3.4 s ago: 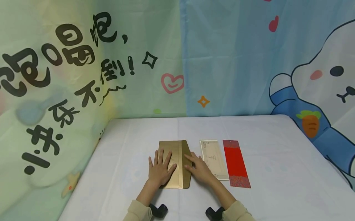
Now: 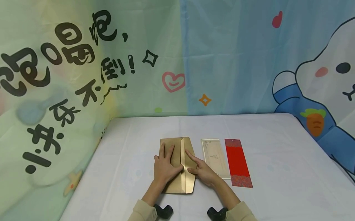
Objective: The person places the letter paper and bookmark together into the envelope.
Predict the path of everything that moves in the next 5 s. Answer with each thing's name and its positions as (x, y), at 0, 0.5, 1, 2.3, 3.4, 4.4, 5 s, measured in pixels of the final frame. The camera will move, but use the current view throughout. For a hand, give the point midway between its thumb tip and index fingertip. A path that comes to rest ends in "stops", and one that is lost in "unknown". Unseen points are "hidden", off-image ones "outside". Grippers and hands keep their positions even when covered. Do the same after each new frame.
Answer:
cream letter paper: (215, 159) (215, 159) (215, 159) (215, 159) (210, 161) (210, 160) (208, 158)
right hand: (193, 157) (193, 158) (194, 157) (200, 157) (211, 155) (212, 154) (215, 151)

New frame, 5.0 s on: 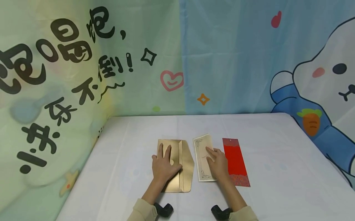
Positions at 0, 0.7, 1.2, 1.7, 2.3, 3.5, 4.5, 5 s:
cream letter paper: (206, 158) (192, 160) (190, 164) (187, 165) (185, 165) (182, 166) stops
right hand: (213, 150) (202, 154) (199, 158) (194, 161) (191, 162) (188, 165) stops

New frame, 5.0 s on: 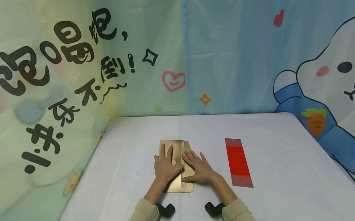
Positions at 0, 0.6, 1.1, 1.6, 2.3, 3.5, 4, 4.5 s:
right hand: (189, 164) (190, 165) (192, 162) (234, 151) (239, 153) stops

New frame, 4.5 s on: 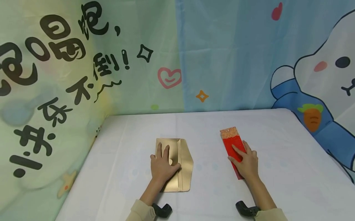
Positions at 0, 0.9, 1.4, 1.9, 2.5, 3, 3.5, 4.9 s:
red bookmark: (235, 153) (231, 151) (199, 155) (189, 163) (188, 164) (188, 164) (187, 163) (184, 164)
right hand: (237, 149) (236, 145) (209, 150) (197, 158) (197, 160) (196, 160) (194, 159) (192, 163)

